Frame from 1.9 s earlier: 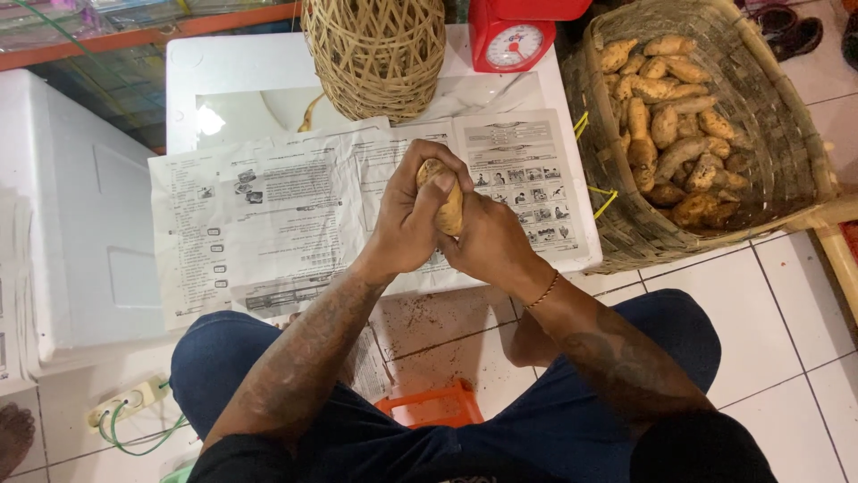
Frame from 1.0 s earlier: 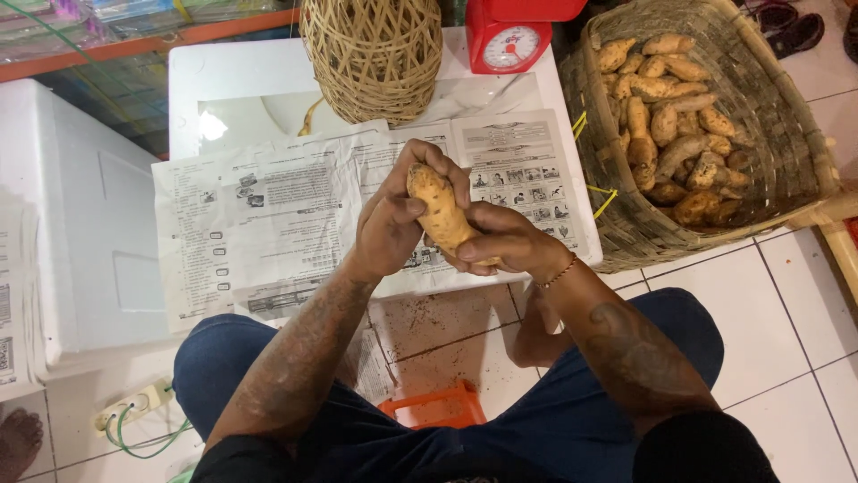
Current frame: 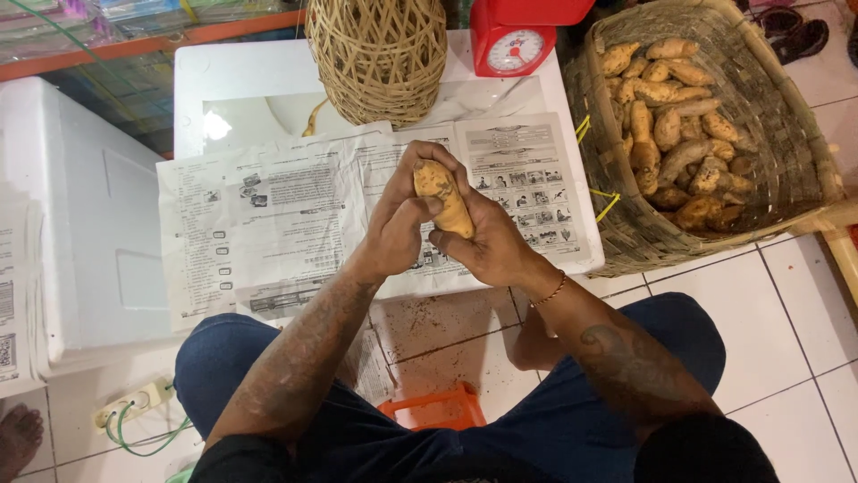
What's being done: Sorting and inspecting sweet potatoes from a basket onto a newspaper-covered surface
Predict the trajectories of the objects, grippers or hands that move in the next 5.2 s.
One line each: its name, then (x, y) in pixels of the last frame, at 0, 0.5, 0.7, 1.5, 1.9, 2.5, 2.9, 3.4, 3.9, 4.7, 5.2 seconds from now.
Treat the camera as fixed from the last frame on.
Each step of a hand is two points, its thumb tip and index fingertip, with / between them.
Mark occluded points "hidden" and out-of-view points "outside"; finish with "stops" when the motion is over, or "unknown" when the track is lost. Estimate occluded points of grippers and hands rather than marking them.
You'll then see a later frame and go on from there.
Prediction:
left hand: (440, 198)/(451, 165) (444, 183)/(453, 172) (450, 199)/(454, 173) (450, 194)/(456, 178) (454, 189)/(453, 184) (458, 207)/(454, 187) (458, 214)/(456, 187) (457, 201)/(455, 175) (445, 182)/(459, 146) (454, 196)/(447, 162) (454, 188)/(462, 143)
right hand: (444, 235)/(432, 187) (439, 237)/(433, 214) (441, 236)/(437, 216) (440, 235)/(435, 211) (440, 233)/(436, 211) (450, 222)/(444, 170) (449, 224)/(447, 178) (446, 230)/(443, 175) (443, 234)/(449, 242) (442, 243)/(437, 233) (451, 239)/(437, 230)

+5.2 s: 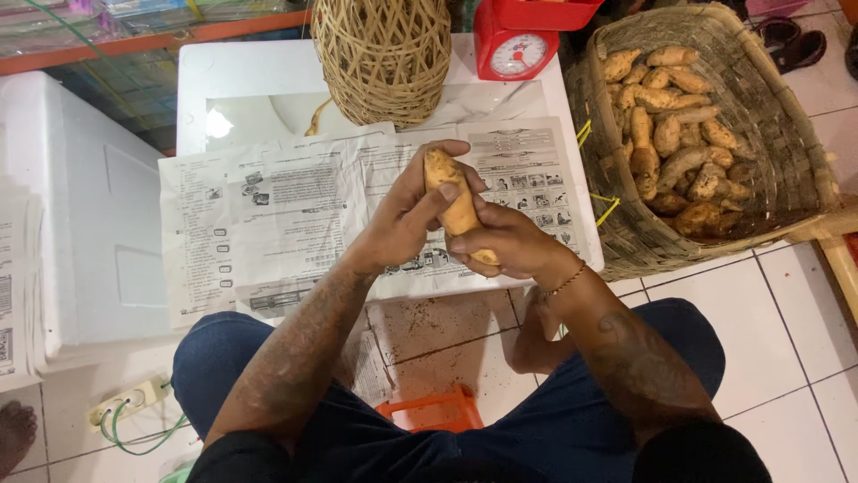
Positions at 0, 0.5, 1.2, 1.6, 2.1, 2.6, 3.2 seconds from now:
left hand: (458, 190)/(466, 145) (454, 169)/(454, 120) (471, 203)/(473, 177) (462, 195)/(471, 158) (462, 179)/(456, 153) (430, 156)/(453, 173) (427, 164)/(460, 173)
right hand: (453, 241)/(439, 232) (445, 229)/(453, 217) (435, 261)/(435, 219) (440, 269)/(442, 243) (449, 229)/(455, 218) (447, 249)/(452, 243) (452, 263)/(441, 242)

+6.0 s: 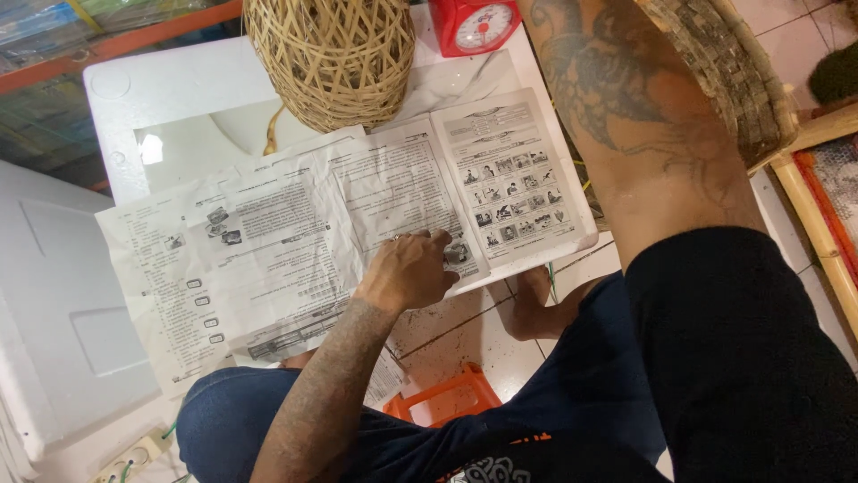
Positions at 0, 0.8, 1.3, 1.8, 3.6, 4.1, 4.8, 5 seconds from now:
large bent sweet potato: (681, 168) (681, 168) (681, 168) hidden hidden (609, 119) (499, 222) (514, 229)
left hand: (455, 279)/(448, 249) (458, 286)/(448, 256) (461, 284)/(453, 249) (469, 282)/(457, 249) (477, 281)/(464, 247) (545, 242)/(527, 177) (489, 235)/(489, 202) (523, 248)/(493, 210)

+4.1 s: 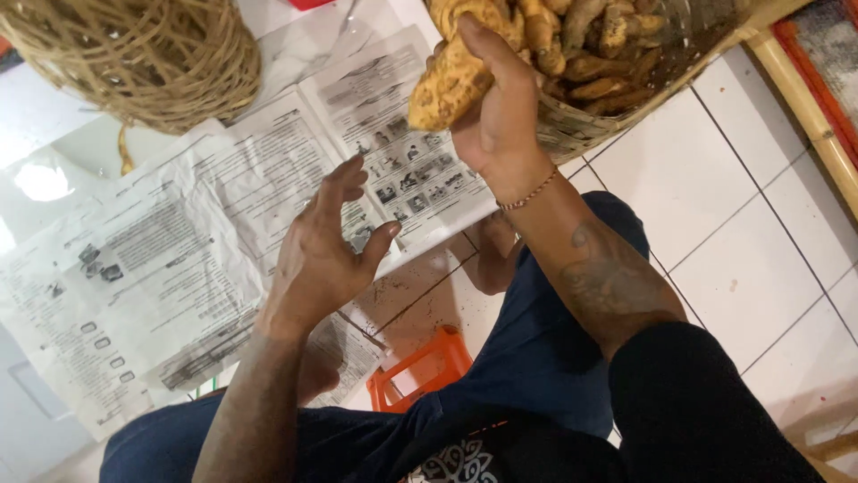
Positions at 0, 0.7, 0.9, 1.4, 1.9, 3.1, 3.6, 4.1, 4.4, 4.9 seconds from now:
large bent sweet potato: (465, 60) (371, 207) (383, 214) (315, 168) (322, 185) (330, 174) (348, 157) (367, 208) (352, 132) (362, 184)
left hand: (398, 230)/(358, 160) (357, 226)/(335, 194) (387, 236)/(338, 203) (289, 187)/(309, 168) (329, 199)/(288, 185) (333, 198)/(297, 145) (359, 173)/(315, 136) (393, 223)/(356, 188) (380, 147)/(327, 133) (379, 191)/(341, 157)
right hand: (463, 38)/(450, 30) (331, 191)/(334, 174) (356, 128)/(352, 185) (341, 202)/(338, 143) (346, 197)/(343, 161) (345, 190)/(345, 166) (351, 176)/(363, 157) (392, 260)/(377, 237) (371, 157)/(360, 128) (383, 243)/(362, 207)

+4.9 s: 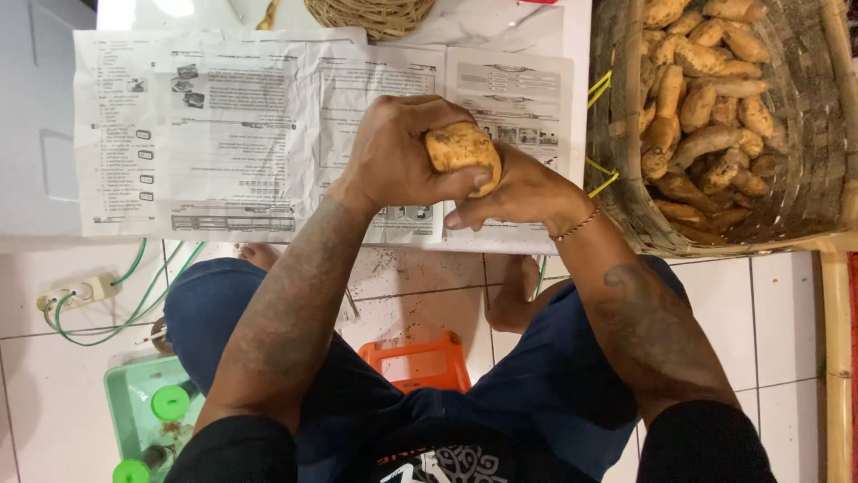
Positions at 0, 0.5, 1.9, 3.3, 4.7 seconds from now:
large bent sweet potato: (464, 154) (469, 112) (446, 121) (457, 125) (583, 88)
left hand: (489, 164)/(471, 117) (488, 109)/(463, 84) (445, 125)/(440, 94) (422, 115)/(447, 95) outside/(7, 197)
right hand: (448, 215)/(448, 174) (471, 131)/(488, 111) (433, 166)/(438, 148) (492, 93)/(458, 106) (629, 39)/(572, 36)

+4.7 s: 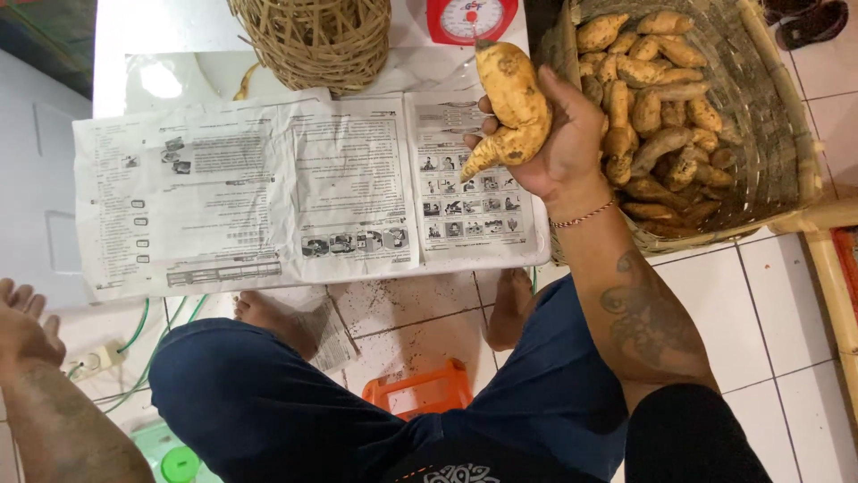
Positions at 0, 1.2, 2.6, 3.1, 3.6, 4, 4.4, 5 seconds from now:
large bent sweet potato: (516, 114) (517, 124) (441, 144) (404, 180) (404, 180) (384, 157) (391, 166) (397, 170)
left hand: (8, 288)/(20, 277) (89, 248)/(103, 292) (370, 230)/(334, 126) (413, 229)/(376, 157) (403, 210)/(390, 184) (376, 174)/(385, 170) (370, 190)/(377, 169) (381, 180)/(374, 179)
right hand: (544, 70)/(498, 73) (540, 88)/(504, 82) (470, 104)/(434, 100) (407, 137)/(406, 124) (424, 132)/(422, 120) (396, 151)/(406, 122) (434, 113)/(400, 132) (437, 114)/(396, 135)

